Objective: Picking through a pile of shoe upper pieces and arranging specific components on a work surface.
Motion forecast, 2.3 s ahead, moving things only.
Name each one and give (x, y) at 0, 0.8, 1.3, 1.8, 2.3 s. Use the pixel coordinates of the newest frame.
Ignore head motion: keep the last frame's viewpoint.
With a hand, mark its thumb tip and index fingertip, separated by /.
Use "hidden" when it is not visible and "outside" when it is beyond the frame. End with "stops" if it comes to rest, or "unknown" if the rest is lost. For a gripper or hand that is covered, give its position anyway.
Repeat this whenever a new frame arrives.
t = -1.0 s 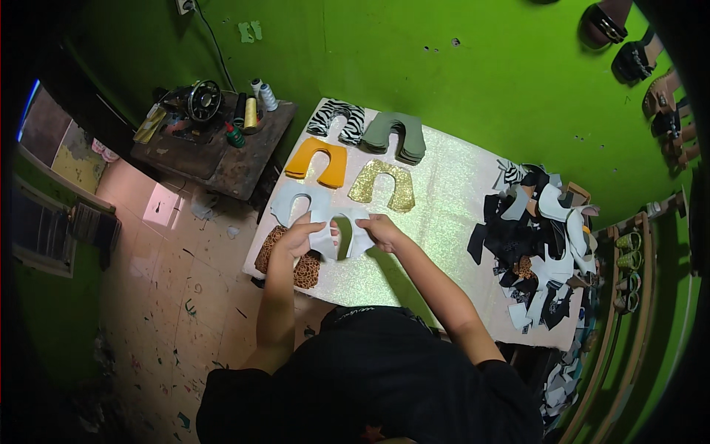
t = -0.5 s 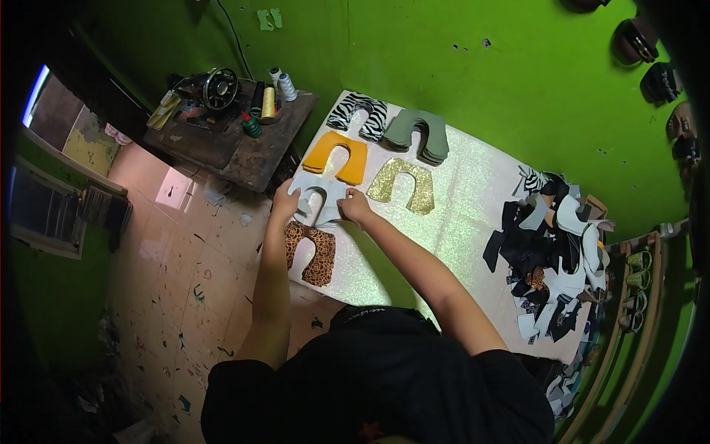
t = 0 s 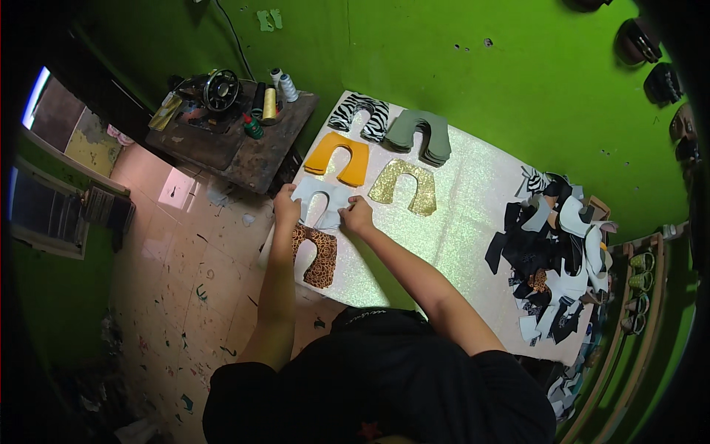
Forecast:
grey shoe upper piece: (538, 215) (538, 215) (527, 211) (521, 208) (541, 191)
left hand: (299, 199)/(294, 185) (443, 239)/(445, 223) (470, 250)/(472, 238) (486, 241)/(488, 229) (507, 237)/(513, 223)
right hand: (339, 210)/(350, 202) (498, 232)/(506, 227) (519, 219)/(523, 217) (525, 218)/(524, 214) (532, 231)/(542, 221)

